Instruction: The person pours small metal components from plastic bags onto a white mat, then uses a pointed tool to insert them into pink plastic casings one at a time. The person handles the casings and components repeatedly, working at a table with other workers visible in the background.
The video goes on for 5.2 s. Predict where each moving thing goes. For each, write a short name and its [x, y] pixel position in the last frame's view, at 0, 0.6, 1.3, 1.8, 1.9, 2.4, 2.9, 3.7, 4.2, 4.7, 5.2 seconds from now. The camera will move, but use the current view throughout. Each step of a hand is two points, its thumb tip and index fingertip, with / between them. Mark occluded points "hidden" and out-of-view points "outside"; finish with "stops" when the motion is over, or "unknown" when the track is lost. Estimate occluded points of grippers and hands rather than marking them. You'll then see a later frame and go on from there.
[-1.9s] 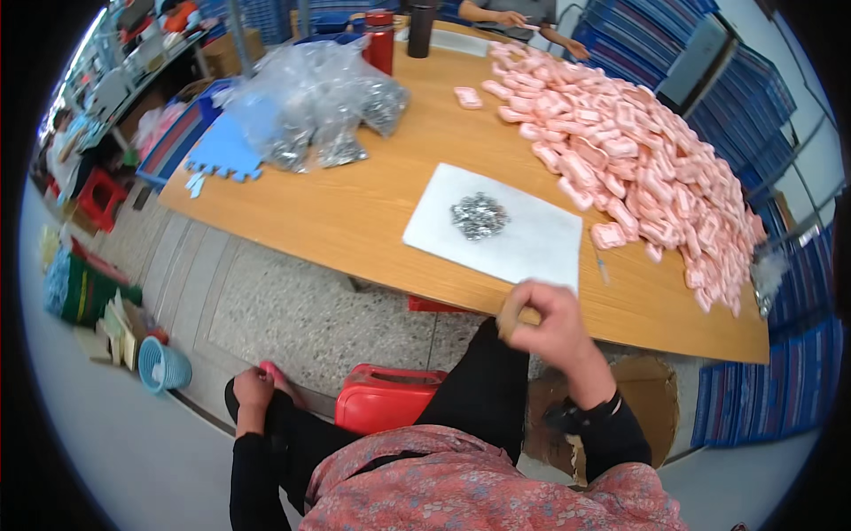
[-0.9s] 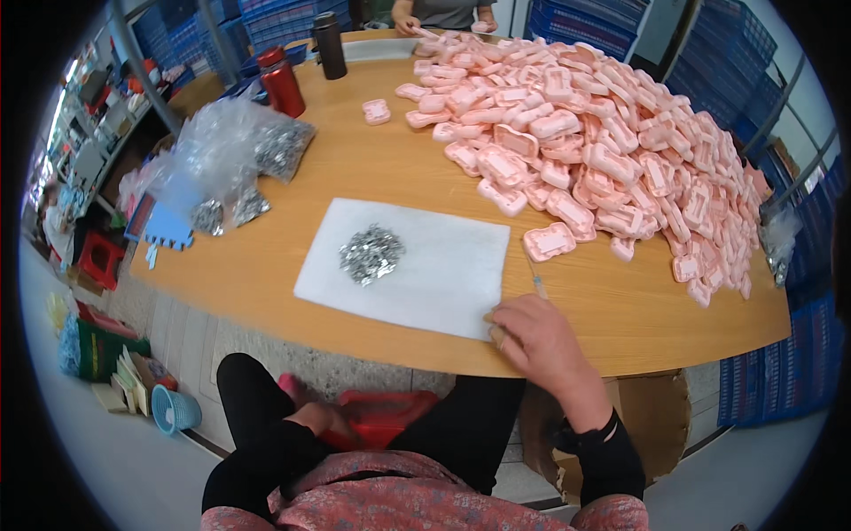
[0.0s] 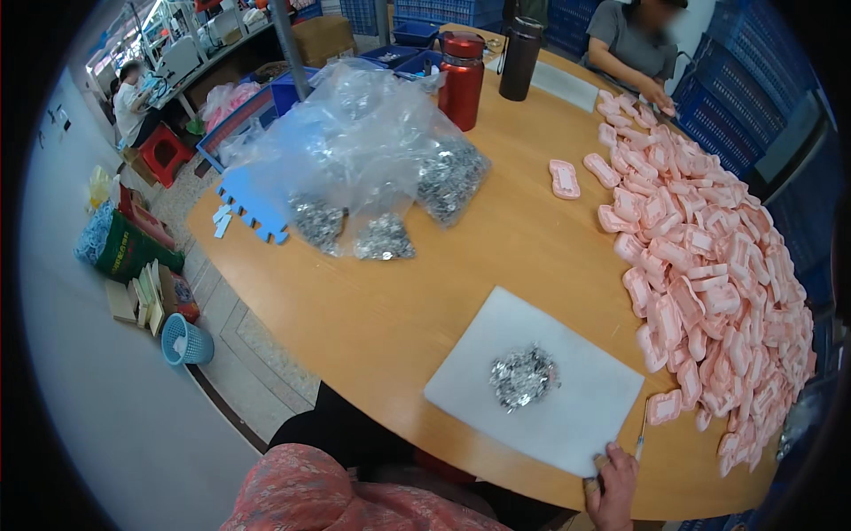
clear plastic bag of metal parts: [314, 199] [314, 199] [310, 167] [291, 211] [310, 228] [543, 361] [580, 316] [561, 304] [585, 310] [601, 320] [608, 329]
left hand: [474, 454]/[493, 429] [362, 427]/[362, 418] [271, 124]/[269, 115] [223, 152]/[232, 130] [248, 179]/[257, 151] [573, 348]/[587, 290] [513, 292]/[560, 308] [579, 288]/[567, 250] [652, 285]/[630, 241] [685, 297]/[662, 252] [690, 297]/[671, 254]
right hand: [585, 481]/[598, 458] [600, 473]/[623, 448] [586, 470]/[620, 440] [552, 446]/[585, 407] [555, 442]/[587, 405] [617, 402]/[648, 385] [727, 369]/[702, 356] [603, 374]/[595, 351] [595, 374]/[593, 349] [610, 377]/[602, 358] [611, 379]/[606, 366]

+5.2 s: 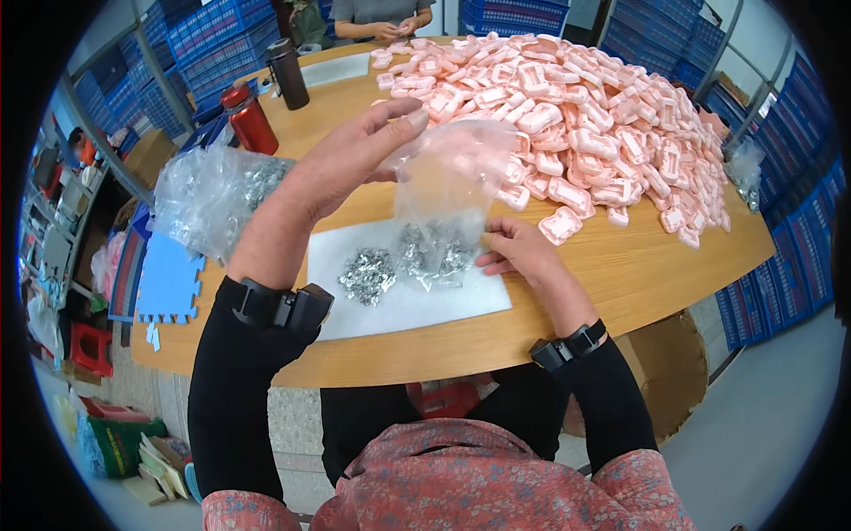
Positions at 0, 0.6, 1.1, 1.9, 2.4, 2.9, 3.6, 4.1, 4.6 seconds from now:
left hand: [417, 117]/[417, 111] [382, 124]/[403, 133] [392, 277]/[391, 255] [382, 271]/[380, 260] [374, 262]/[372, 253] [375, 274]/[373, 266] [394, 242]/[396, 235] [369, 280]/[364, 245] [399, 263]/[363, 202]
right hand: [484, 236]/[480, 233] [456, 221]/[461, 190] [468, 220]/[467, 202] [468, 221]/[465, 204] [468, 221]/[466, 203] [468, 223]/[464, 202] [467, 223]/[462, 200] [465, 224]/[460, 204] [459, 219]/[450, 197]

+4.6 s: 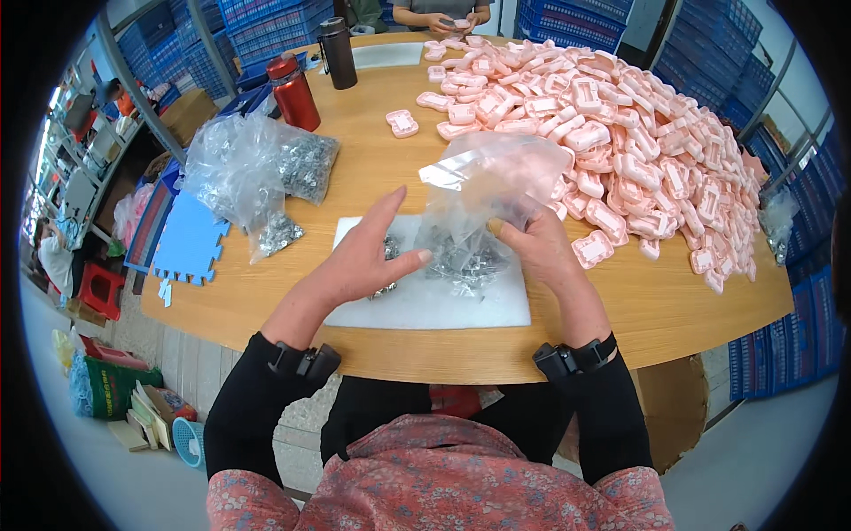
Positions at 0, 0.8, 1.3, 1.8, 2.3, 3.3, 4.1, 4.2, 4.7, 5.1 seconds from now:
clear plastic bag of metal parts: [481, 212] [465, 193] [432, 161] [428, 154] [412, 237] [367, 204] [404, 212] [388, 219] [344, 207] [158, 253]
left hand: [426, 261]/[399, 193] [453, 200]/[439, 150] [390, 148]/[408, 130] [356, 150]/[371, 130] [394, 195]/[396, 137] [287, 118]/[329, 111] [299, 133]/[339, 130] [292, 139]/[329, 130] [306, 197]/[287, 157] [140, 297]/[128, 286]
right hand: [493, 226]/[488, 202] [487, 213]/[491, 179] [531, 193]/[511, 207] [535, 197]/[524, 185] [521, 175]/[510, 170] [544, 163]/[535, 143] [584, 154]/[533, 151] [572, 162]/[534, 149] [558, 176]/[557, 158] [496, 207]/[492, 198]

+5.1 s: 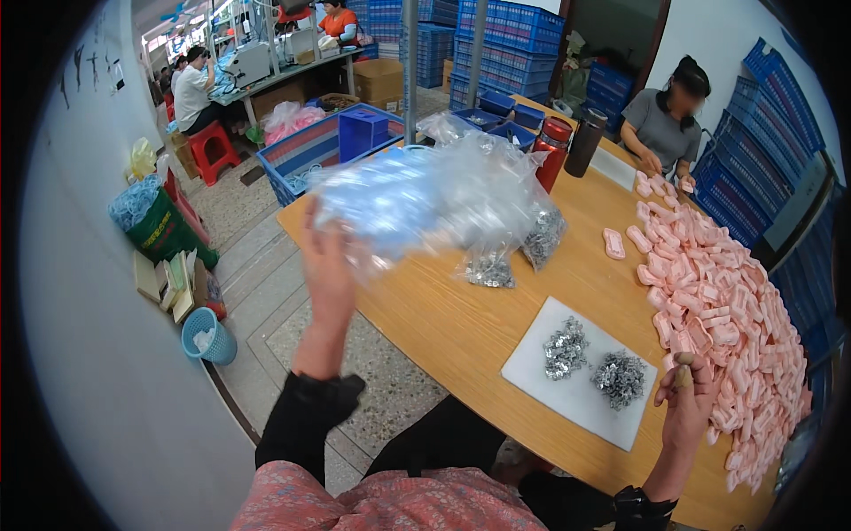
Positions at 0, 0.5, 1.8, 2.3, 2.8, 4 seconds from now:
left hand: [335, 224]/[318, 199] [380, 231]/[366, 209] [443, 232]/[433, 235] [426, 229]/[411, 197] [486, 218]/[473, 221] [486, 210]/[485, 206]
right hand: [684, 366]/[681, 357] [667, 382]/[661, 382] [672, 429]/[667, 428] [667, 430]/[662, 429] stops

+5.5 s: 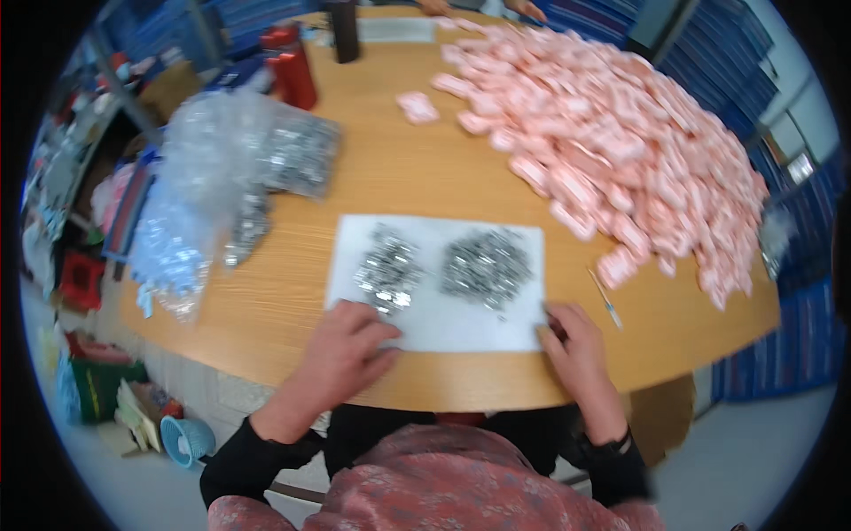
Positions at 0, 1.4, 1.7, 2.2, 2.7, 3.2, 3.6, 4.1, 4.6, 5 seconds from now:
large clear bag of metal parts: [295, 150] [256, 218] [248, 224] [248, 221] [233, 207] [221, 199] [203, 200] [237, 201] [246, 199] [225, 207]
full clear bag of metal parts: hidden [247, 136] [247, 136] [233, 134] [285, 91] [330, 136] [327, 139] [327, 148] stops
left hand: [392, 352]/[395, 335] [224, 223]/[241, 216] [218, 243]/[211, 238] [216, 240]/[221, 226] [188, 210]/[199, 202] [175, 218]/[174, 205] [183, 248]/[165, 230] [219, 166]/[206, 137] [229, 148]/[214, 140] [180, 173]/[187, 175]
right hand: [545, 332]/[551, 313] [559, 273]/[554, 266] [330, 117]/[340, 100] [235, 100]/[241, 102] [299, 32]/[299, 41] [339, 76]/[341, 82] [345, 90]/[352, 81] [366, 105]/[374, 92] [370, 116]/[373, 101] [369, 114]/[364, 95]

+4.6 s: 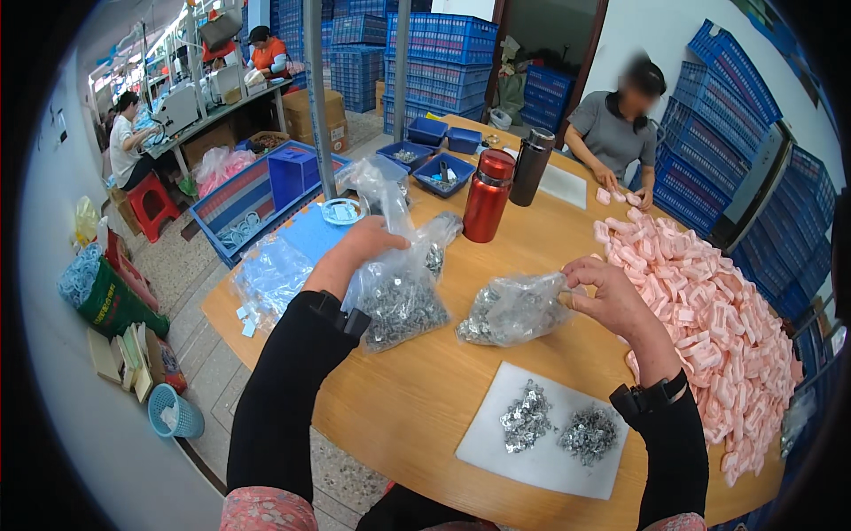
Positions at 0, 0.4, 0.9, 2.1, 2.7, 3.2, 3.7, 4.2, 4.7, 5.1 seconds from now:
clear plastic bag of metal parts: [270, 276] [270, 276] [270, 276] [195, 303] [194, 341] [242, 329] [260, 329] stops
large clear bag of metal parts: [396, 295] [376, 292] stops
full clear bag of metal parts: [516, 309] [514, 308] [513, 305] [497, 278] [497, 278] [497, 278] [506, 277] [506, 274] [503, 281] [517, 262]
blue foam puzzle mat: [303, 246] [303, 246] [303, 246] [303, 246] [273, 275] [278, 279] [298, 279] stops
left hand: [405, 244]/[384, 222] [345, 236]/[347, 239] [319, 242]/[292, 237] [227, 331]/[226, 329] [240, 369]/[235, 364] [295, 343]/[293, 323] [278, 378]/[276, 374] [343, 396]/[344, 390] [359, 420]/[360, 415] [375, 421]/[378, 413]
right hand: [565, 301]/[570, 289] [563, 297]/[562, 278] [559, 282]/[560, 270] [350, 353]/[339, 335] [314, 315]/[320, 309] [321, 333]/[319, 321] [516, 225]/[517, 206] [531, 226]/[531, 208] [514, 232]/[515, 223] [550, 224]/[554, 220]

